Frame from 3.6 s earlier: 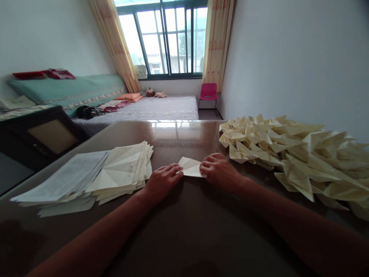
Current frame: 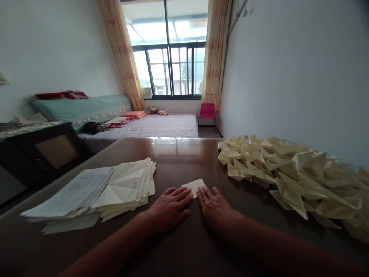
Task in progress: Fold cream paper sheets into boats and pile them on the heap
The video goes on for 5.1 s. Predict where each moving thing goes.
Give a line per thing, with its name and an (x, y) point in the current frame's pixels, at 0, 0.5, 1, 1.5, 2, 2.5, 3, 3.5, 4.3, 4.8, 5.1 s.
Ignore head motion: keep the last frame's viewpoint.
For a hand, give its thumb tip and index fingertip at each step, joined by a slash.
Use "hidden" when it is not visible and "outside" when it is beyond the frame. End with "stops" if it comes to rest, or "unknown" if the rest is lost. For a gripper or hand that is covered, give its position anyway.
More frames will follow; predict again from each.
left hand: (189, 214)/(195, 198) (188, 213)/(194, 197) (181, 191)/(184, 183) (184, 193)/(185, 177) (186, 189)/(190, 181) (185, 191)/(190, 183) (191, 201)/(193, 200) (182, 201)/(190, 201) (184, 202)/(189, 200) (185, 203)/(192, 196) (186, 204)/(193, 198)
right hand: (204, 206)/(195, 194) (210, 201)/(205, 195) (203, 196)/(202, 194) (200, 194)/(198, 193) (199, 187)/(197, 171) (200, 180)/(201, 170) (200, 209)/(198, 193) (200, 196)/(209, 202) (200, 193)/(209, 198) stops

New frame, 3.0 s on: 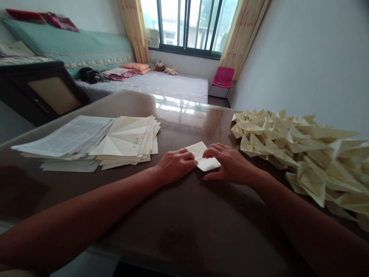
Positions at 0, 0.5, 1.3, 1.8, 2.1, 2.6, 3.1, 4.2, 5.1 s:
left hand: (196, 166)/(197, 165) (186, 165)/(195, 166) (188, 166)/(193, 165) (189, 167)/(197, 162) (189, 168)/(197, 164) (190, 169)/(198, 164) (187, 161)/(195, 156) (196, 165)/(190, 168) (195, 164)/(189, 165)
right hand: (205, 176)/(205, 160) (207, 163)/(215, 170) (206, 160)/(214, 167) (206, 161)/(214, 167) (207, 161)/(215, 166) (218, 175)/(214, 175) (212, 162)/(209, 161) (207, 171)/(204, 172) (213, 172)/(202, 174)

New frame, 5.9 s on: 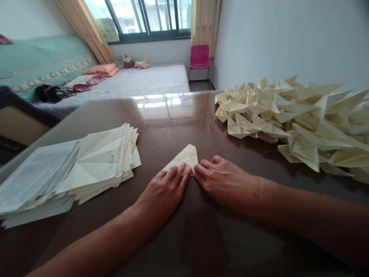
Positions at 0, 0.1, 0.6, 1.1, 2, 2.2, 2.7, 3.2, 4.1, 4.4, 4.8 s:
folded cream paper sheet: (186, 160) (186, 160) (186, 158) (184, 172) (188, 172) (188, 171) (188, 170) (188, 173) (193, 171) (190, 169) (190, 171)
left hand: (182, 185)/(191, 171) (181, 184)/(191, 170) (180, 179)/(190, 171) (177, 166)/(186, 154) (181, 186)/(184, 172) (184, 189)/(186, 172) (181, 181)/(184, 177) (177, 170)/(179, 173) (185, 182)/(191, 175) (184, 182)/(193, 174) (172, 178)/(179, 172)
right hand: (202, 184)/(197, 180) (204, 185)/(199, 182) (193, 175)/(190, 172) (195, 169)/(192, 167) (197, 184)/(197, 173) (196, 181)/(197, 174) (195, 183)/(199, 177) (199, 168)/(202, 172) (198, 170)/(192, 163) (201, 183)/(200, 181) (214, 191)/(214, 192)

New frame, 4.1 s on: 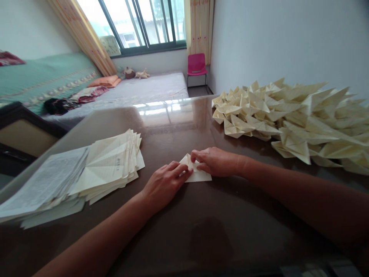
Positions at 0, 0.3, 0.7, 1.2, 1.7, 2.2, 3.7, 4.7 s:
folded cream paper sheet: (193, 170) (191, 168) (190, 170) (190, 170) (188, 171) (181, 149) (186, 160) (190, 159)
left hand: (186, 180)/(192, 173) (185, 180)/(193, 173) (174, 177)/(181, 172) (179, 172)/(174, 173) (181, 170)/(182, 163) (184, 164)/(179, 160) (175, 165)/(176, 160) (180, 174)/(188, 167)
right hand: (198, 168)/(193, 162) (201, 180)/(201, 179) (213, 186)/(214, 188) (193, 167)/(196, 159) (192, 167)/(188, 162) (186, 163)/(184, 155) (200, 159)/(199, 156) (210, 170)/(210, 171)

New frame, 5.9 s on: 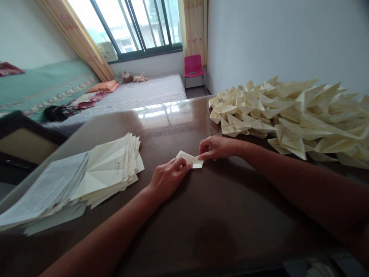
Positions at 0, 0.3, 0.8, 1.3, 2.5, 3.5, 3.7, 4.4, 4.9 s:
folded cream paper sheet: (190, 160) (189, 160) (191, 161) (190, 161) (179, 168) (193, 154) (198, 156) (196, 168) (200, 167)
left hand: (187, 170)/(191, 166) (186, 170)/(192, 164) (187, 167)/(189, 163) (186, 167)/(193, 164) (190, 159)/(187, 159) (198, 169)/(201, 162) (202, 172)/(205, 163) (194, 164)/(193, 161) (200, 166)/(200, 163)
right hand: (201, 158)/(203, 157) (201, 162)/(201, 160) (203, 165)/(201, 164) (198, 160)/(200, 160) (197, 160)/(196, 159) (205, 154)/(211, 159) (212, 162)/(220, 166) (204, 164)/(207, 165) (204, 149)/(205, 152)

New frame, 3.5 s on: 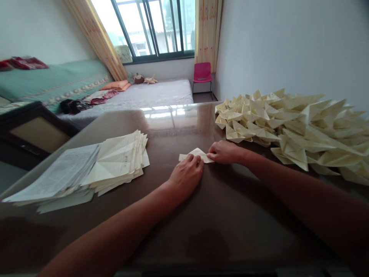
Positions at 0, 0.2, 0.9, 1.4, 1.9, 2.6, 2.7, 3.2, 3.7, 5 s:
folded cream paper sheet: (197, 155) (201, 157) (199, 168) (202, 168) (203, 168) (201, 166) (201, 167) (199, 169) (198, 171) (202, 170)
left hand: (200, 169)/(204, 163) (204, 172)/(207, 164) (197, 164)/(196, 162) (202, 166)/(202, 164) (203, 164)/(200, 154) (196, 163)/(199, 150) (196, 162)/(200, 150) (194, 159)/(198, 157) (196, 159)/(197, 160) (196, 153)/(189, 149)
right hand: (208, 156)/(213, 162) (214, 164)/(222, 169) (206, 165)/(209, 167) (208, 152)/(208, 155) (208, 155)/(198, 153) (201, 156)/(202, 156) (202, 156)/(200, 155) (210, 158)/(197, 162) (199, 157)/(197, 158) (194, 157)/(193, 155)

